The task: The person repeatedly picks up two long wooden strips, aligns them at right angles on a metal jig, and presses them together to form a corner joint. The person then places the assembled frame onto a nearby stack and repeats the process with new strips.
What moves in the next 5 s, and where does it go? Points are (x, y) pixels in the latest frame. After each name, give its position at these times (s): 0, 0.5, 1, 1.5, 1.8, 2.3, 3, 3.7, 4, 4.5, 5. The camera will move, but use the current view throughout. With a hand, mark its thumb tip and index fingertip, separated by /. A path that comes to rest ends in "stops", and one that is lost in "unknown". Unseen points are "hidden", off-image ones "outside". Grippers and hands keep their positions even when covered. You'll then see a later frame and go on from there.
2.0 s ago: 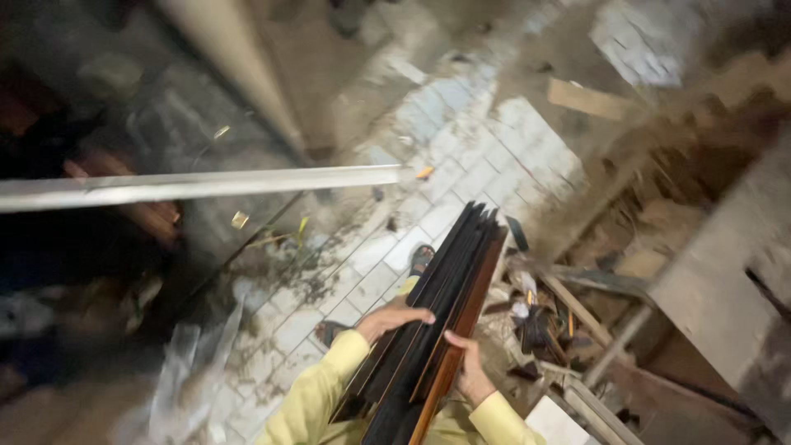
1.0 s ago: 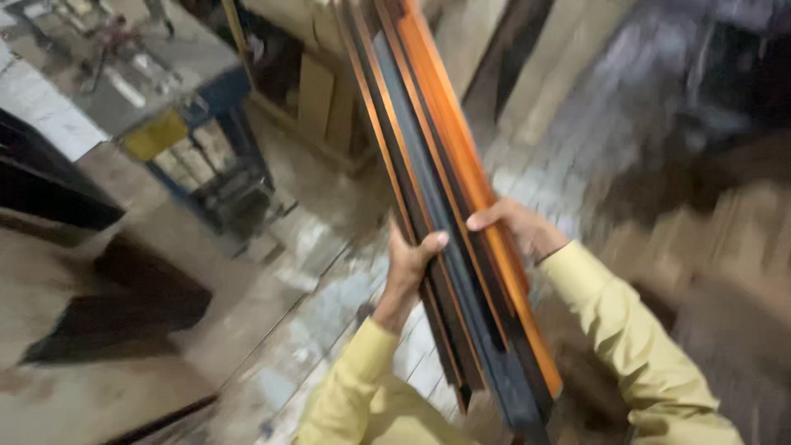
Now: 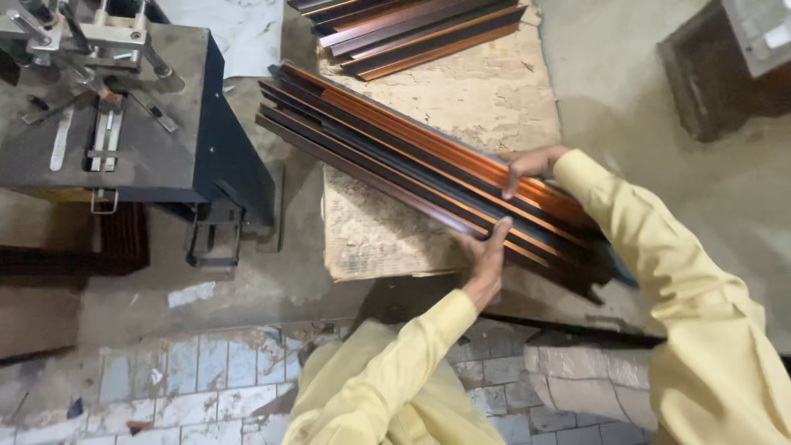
bundle of brown and orange frame strips: (439, 179) (413, 155) (424, 170) stops
brown and orange mitred strip: hidden hidden (414, 92) (421, 98) (417, 245) outside (517, 345) (262, 244) (244, 255) (242, 219) (235, 208)
brown and orange mitred strip: hidden hidden hidden hidden hidden (423, 31) (371, 49) (16, 241) outside outside (1, 188)
left hand: (508, 222)/(457, 210) (509, 231)/(446, 198) (362, 121)/(371, 105) (398, 92)/(396, 92) (332, 226)/(346, 216) (389, 91)/(394, 60) (319, 136)/(330, 117) outside outside (19, 217)/(4, 183) (97, 177)/(80, 140)
right hand: (508, 194)/(486, 160) (500, 160)/(494, 133) (399, 248)/(407, 230) (357, 230)/(378, 223) (392, 239)/(423, 249) outside (423, 372)/(477, 380) (242, 256)/(257, 212) (219, 257)/(233, 222) (228, 221)/(237, 185) (184, 168)/(188, 137)

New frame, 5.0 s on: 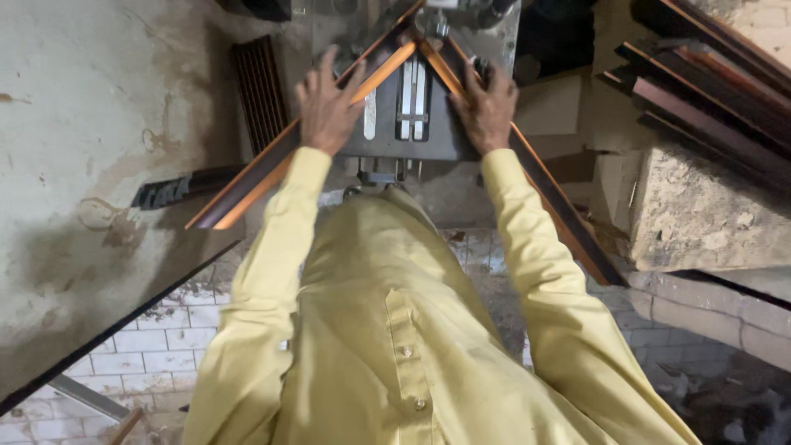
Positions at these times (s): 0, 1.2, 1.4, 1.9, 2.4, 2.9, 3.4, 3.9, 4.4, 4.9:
brown and orange mitred strip: (519, 158) (514, 171) (515, 173) (511, 177) (511, 182) (510, 184) (522, 168) stops
brown and orange mitred strip: (307, 130) (306, 156) (306, 157) (309, 158) (308, 158) (309, 157) (306, 130) (311, 129) stops
left hand: (368, 108)/(363, 64) (386, 104)/(369, 67) (387, 106)/(371, 69) (390, 109)/(372, 89) (387, 114)/(370, 96) (385, 117)/(368, 98) (390, 89)/(372, 62) (342, 126)/(300, 82) (341, 137)/(300, 113) (344, 137)/(304, 110)
right hand: (452, 99)/(469, 62) (438, 109)/(460, 75) (440, 112)/(459, 80) (438, 116)/(458, 83) (437, 121)/(457, 89) (436, 122)/(456, 93) (439, 91)/(462, 60) stops

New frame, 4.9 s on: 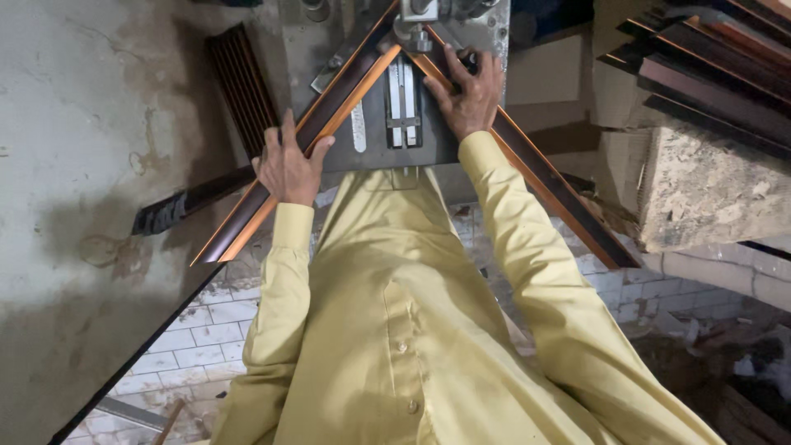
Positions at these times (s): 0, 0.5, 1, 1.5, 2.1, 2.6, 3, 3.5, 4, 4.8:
brown and orange mitred strip: (523, 152) (527, 159) (531, 133) (533, 182) (297, 242) (274, 116) (253, 89) (278, 87) hidden hidden
brown and orange mitred strip: (300, 142) (299, 151) (304, 150) (256, 234) (257, 267) (267, 190) (251, 173) (254, 176) hidden hidden
brown and orange mitred strip: hidden hidden hidden hidden hidden hidden hidden outside outside (766, 184)
left hand: (333, 140)/(286, 115) (335, 142)/(285, 109) (301, 199)/(267, 150) (308, 251)/(235, 219) (221, 226)/(195, 231) (249, 182)/(251, 206) (224, 166)/(215, 168) (266, 193)/(254, 191) outside outside
right hand: (426, 80)/(449, 43) (425, 87)/(446, 47) (554, 189)/(579, 159) (447, 188)/(438, 175) (390, 220)/(375, 212) (533, 243)/(533, 224) (565, 258)/(564, 237) (565, 213)/(575, 196) (626, 113)/(622, 121) (579, 134)/(576, 165)

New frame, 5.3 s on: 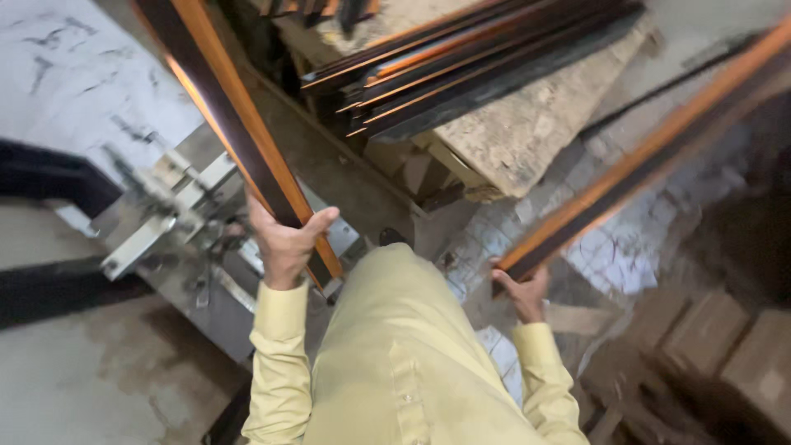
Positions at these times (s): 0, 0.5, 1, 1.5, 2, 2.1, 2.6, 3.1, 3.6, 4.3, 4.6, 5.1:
brown and orange mitred strip: (649, 151) (491, 136) (386, 241) (361, 220) (347, 228) (351, 227) (358, 244) (342, 250) (339, 246) (334, 248) (342, 243) (335, 229)
brown and orange mitred strip: (235, 124) (258, 309) (245, 351) (233, 338) (240, 341) (238, 342) (250, 358) (252, 356) (253, 357) (253, 357) (252, 352) (237, 344)
left hand: (331, 211)/(276, 176) (260, 382)/(225, 354) (271, 372)/(229, 364) (255, 332)/(219, 320) (259, 253)/(228, 247) (256, 251)/(226, 244) (266, 263)/(238, 260) (272, 263)/(233, 261) (280, 275)/(241, 269) (279, 276)/(248, 275) (279, 266)/(244, 266) (268, 259)/(219, 254)
right hand: (493, 270)/(510, 256) (492, 203)/(512, 151) (373, 232)/(355, 201) (335, 209)/(319, 182) (296, 216)/(286, 191) (293, 213)/(291, 193) (305, 226)/(302, 204) (308, 233)/(293, 208) (312, 242)/(299, 216) (309, 243)/(298, 217) (308, 237)/(299, 209) (291, 225)/(282, 196)

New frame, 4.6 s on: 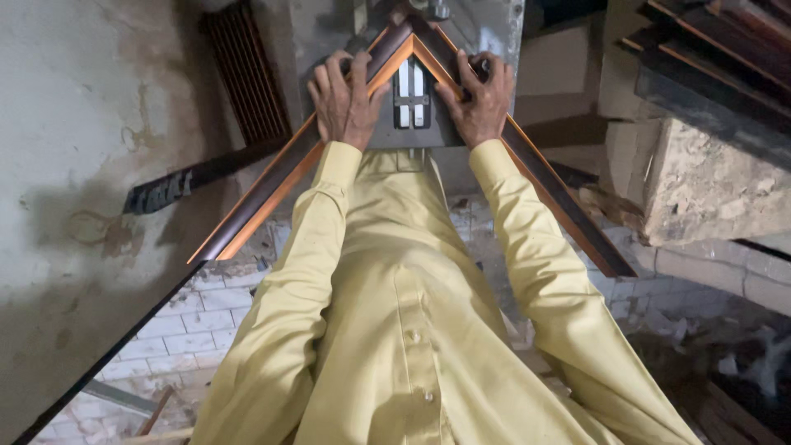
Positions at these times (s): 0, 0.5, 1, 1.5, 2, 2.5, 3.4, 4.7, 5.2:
brown and orange mitred strip: (522, 148) (526, 136) (527, 138) (526, 148) (535, 151) (539, 144) (462, 132) (240, 69) (265, 64)
brown and orange mitred strip: (300, 146) (296, 126) (297, 127) (299, 128) (299, 122) (303, 117) (266, 229) (244, 155) (236, 157)
left hand: (387, 88)/(363, 55) (385, 71)/(352, 16) (336, 114)/(291, 85) (337, 119)/(297, 88) (343, 112)/(304, 80) (337, 113)/(293, 70) (371, 217)/(307, 146) (219, 149)/(214, 161) (229, 171)/(220, 170)
right hand: (437, 88)/(460, 53) (433, 59)/(458, 21) (431, 64)/(457, 26) (431, 66)/(453, 31) (431, 59)/(452, 25) (445, 75)/(470, 27) (350, 192)/(330, 177) (553, 280)/(563, 259) (550, 220)/(563, 205)

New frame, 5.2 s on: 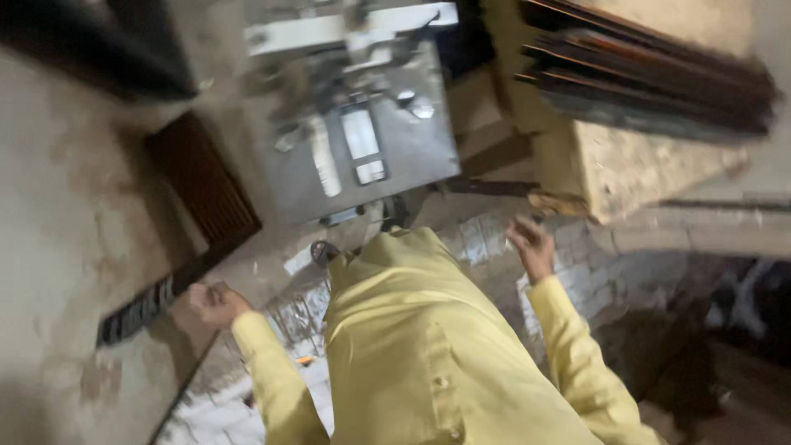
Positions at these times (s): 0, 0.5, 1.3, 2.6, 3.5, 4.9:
brown and orange mitred strip: (655, 117) (656, 126) (658, 209) (484, 195) (469, 164) (466, 174)
brown and orange mitred strip: hidden hidden outside (251, 244) (260, 203) (276, 227)
left hand: (208, 271)/(199, 272) (518, 49)/(534, 11) outside (268, 268)/(230, 240) (327, 133)/(298, 99) (337, 157)/(314, 141)
right hand: (510, 233)/(516, 219) (556, 108)/(528, 110) (538, 260)/(571, 247) (455, 197)/(464, 162) (371, 119)/(379, 82) (378, 147)/(389, 114)

